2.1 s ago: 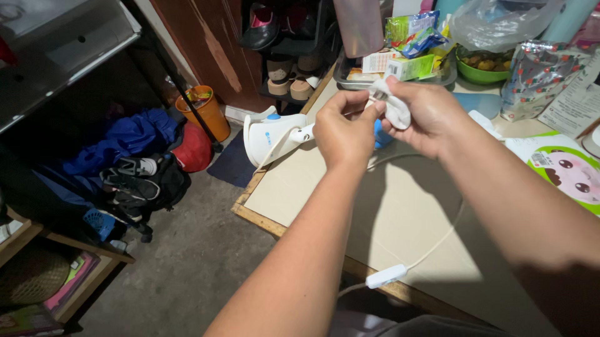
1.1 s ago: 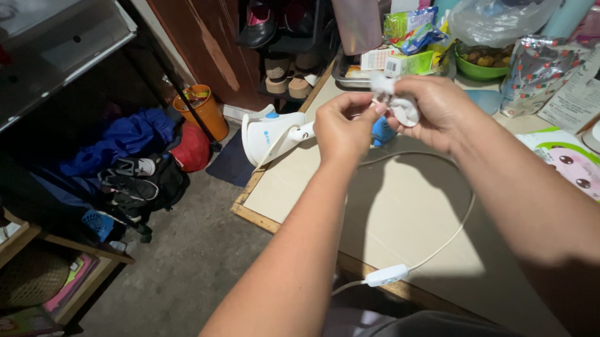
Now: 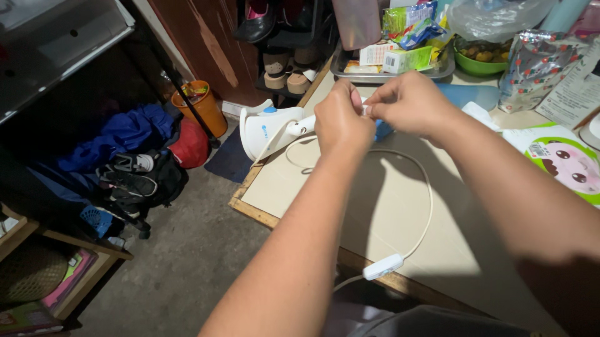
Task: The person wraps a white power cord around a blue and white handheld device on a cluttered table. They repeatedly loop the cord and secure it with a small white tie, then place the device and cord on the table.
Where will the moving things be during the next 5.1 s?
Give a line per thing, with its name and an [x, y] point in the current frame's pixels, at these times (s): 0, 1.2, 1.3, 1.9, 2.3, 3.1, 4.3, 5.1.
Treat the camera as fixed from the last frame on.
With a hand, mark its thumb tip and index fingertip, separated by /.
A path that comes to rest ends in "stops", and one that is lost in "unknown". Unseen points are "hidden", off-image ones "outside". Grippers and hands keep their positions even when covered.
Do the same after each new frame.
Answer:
white wet wipe: [367, 110] [383, 100] [381, 100] [374, 105] [377, 76] [358, 105] [375, 98] [381, 74]
white power cord with plug: [363, 109] [366, 94] [363, 96] [357, 96] [358, 91] [343, 109] [362, 93] [347, 83]
left hand: [370, 112]/[355, 108] [367, 90]/[362, 87] [362, 82]/[366, 86] [356, 86]/[366, 101] [355, 85]/[363, 90] [355, 111]/[338, 104] [361, 86]/[368, 87] [327, 55]/[346, 79]
right hand: [372, 112]/[370, 110] [373, 77]/[372, 88] [376, 78]/[370, 87] [361, 88]/[356, 94] [363, 81]/[366, 89] [355, 113]/[358, 99] [375, 74]/[371, 82] [402, 55]/[397, 60]

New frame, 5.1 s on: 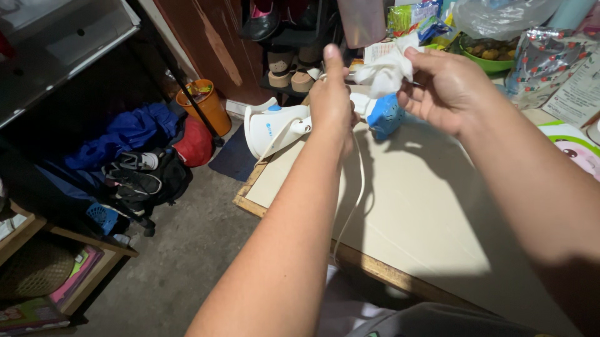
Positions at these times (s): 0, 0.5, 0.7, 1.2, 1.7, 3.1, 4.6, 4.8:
white wet wipe: [387, 69] [399, 59] [395, 68] [389, 89] [412, 86] [396, 82] [410, 86] [403, 71]
white power cord with plug: [352, 79] [356, 74] [356, 75] [355, 73] [377, 74] [368, 74] [374, 73] [366, 69]
left hand: [332, 50]/[352, 74] [385, 62]/[380, 68] [382, 73]/[373, 75] [375, 67]/[374, 72] [402, 68]/[391, 79] [388, 73]/[386, 70] [398, 69]/[394, 70] [389, 62]/[382, 66]
right hand: [409, 49]/[403, 54] [408, 50]/[398, 46] [425, 54]/[420, 35] [391, 79]/[392, 80] [406, 66]/[405, 71] [400, 77]/[398, 72] [413, 67]/[405, 70] [399, 76]/[398, 67]

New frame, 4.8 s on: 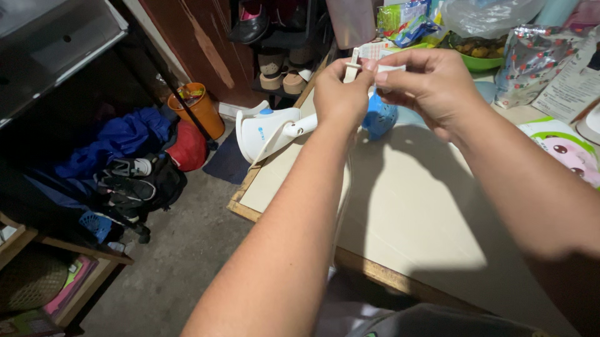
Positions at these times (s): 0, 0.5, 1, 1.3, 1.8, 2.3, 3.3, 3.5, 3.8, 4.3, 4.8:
white wet wipe: [388, 71] [384, 57] [391, 61] [394, 70] [390, 67] [392, 77] [395, 81] [393, 63] [397, 52] [404, 47] [393, 68]
white power cord with plug: [352, 69] [360, 63] [374, 70] [374, 74] [364, 70] [366, 66] [369, 66] [367, 59] [373, 60] [374, 62] [367, 66]
left hand: [374, 63]/[368, 66] [361, 63]/[367, 66] [373, 71]/[373, 69] [373, 75]/[372, 74] [373, 70]/[363, 67] [375, 72]/[363, 59] [361, 64]/[377, 73] [358, 52]/[378, 64] [364, 57]/[370, 62] [365, 56]/[372, 63] [358, 52]/[366, 60]
right hand: [384, 76]/[383, 67] [388, 55]/[384, 51] [388, 62]/[388, 56] [391, 71]/[387, 66] [395, 66]/[394, 62] [394, 85]/[389, 75] [386, 88]/[384, 79] [394, 65]/[392, 57] [395, 44]/[396, 53] [405, 41]/[401, 45] [386, 61]/[390, 65]

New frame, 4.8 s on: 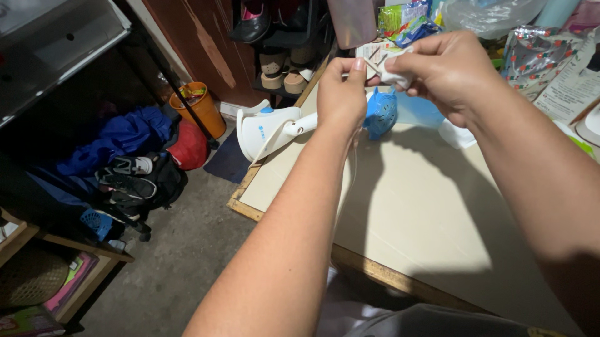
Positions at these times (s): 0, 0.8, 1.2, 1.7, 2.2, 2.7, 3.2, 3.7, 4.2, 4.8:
white wet wipe: [396, 71] [390, 59] [398, 65] [384, 58] [400, 58] [398, 65] [413, 85] [421, 76] [418, 82] [428, 79]
white power cord with plug: [370, 68] [372, 73] [373, 76] [365, 78] [366, 77] [369, 75] [375, 80] [389, 85] [383, 87] [392, 94]
left hand: [361, 55]/[369, 62] [388, 86]/[374, 71] [385, 82]/[369, 69] [379, 85]/[365, 76] [380, 83]/[364, 69] [381, 86]/[365, 74] [381, 90]/[366, 77] [392, 90]/[379, 82] [395, 92]/[375, 90] [401, 103]/[383, 98]
right hand: [389, 64]/[393, 68] [387, 63]/[382, 52] [393, 71]/[391, 63] [384, 65]/[386, 51] [400, 62]/[399, 51] [392, 72]/[392, 63] [395, 92]/[398, 91] [404, 86]/[408, 84] [400, 92]/[403, 84] [408, 85]/[412, 81]

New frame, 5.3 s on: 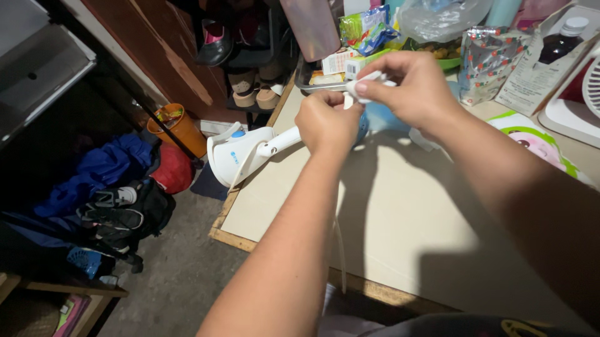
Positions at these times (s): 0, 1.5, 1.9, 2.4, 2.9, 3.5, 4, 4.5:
white wet wipe: [366, 85] [378, 86] [386, 82] [384, 75] [366, 69] [368, 67] [362, 77] [368, 78]
white power cord with plug: [349, 99] [353, 88] [355, 85] [353, 82] [343, 83] [346, 79] [345, 82] [350, 76]
left hand: [361, 104]/[345, 103] [351, 83]/[348, 86] [351, 81]/[351, 83] [347, 82]/[350, 85] [340, 81]/[351, 79] [345, 75]/[353, 78] [349, 91]/[346, 73] [347, 84]/[345, 65]
right hand: [362, 91]/[362, 81] [367, 91]/[371, 85] [375, 87]/[380, 79] [373, 76]/[378, 72] [363, 73]/[366, 60] [357, 71]/[359, 61] [351, 84]/[354, 77] [358, 82]/[364, 79]

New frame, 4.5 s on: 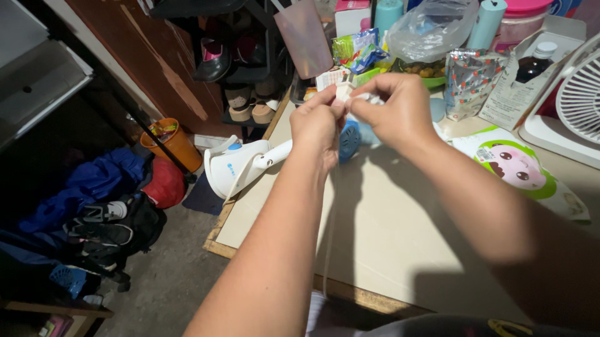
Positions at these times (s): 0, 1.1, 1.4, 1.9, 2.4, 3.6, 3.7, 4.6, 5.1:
white wet wipe: [361, 97] [369, 86] [367, 90] [373, 90] [371, 88] [373, 101] [380, 104] [366, 98] [350, 116]
white power cord with plug: [343, 95] [344, 93] [344, 99] [343, 99] [350, 97] [342, 103] [342, 100] [343, 105] [332, 85]
left hand: [341, 103]/[339, 85] [336, 101]/[342, 86] [337, 107]/[342, 86] [336, 102]/[344, 95] [349, 99]/[349, 92] [334, 104]/[337, 98] [332, 102]/[334, 98] [353, 114]/[336, 98] [341, 87]/[324, 78]
right hand: [352, 101]/[356, 98] [361, 80]/[361, 77] [359, 89]/[353, 85] [352, 104]/[354, 96] [363, 88]/[369, 82] [366, 114]/[367, 100] [370, 116]/[370, 101] [355, 99]/[357, 97] [362, 103]/[355, 107]

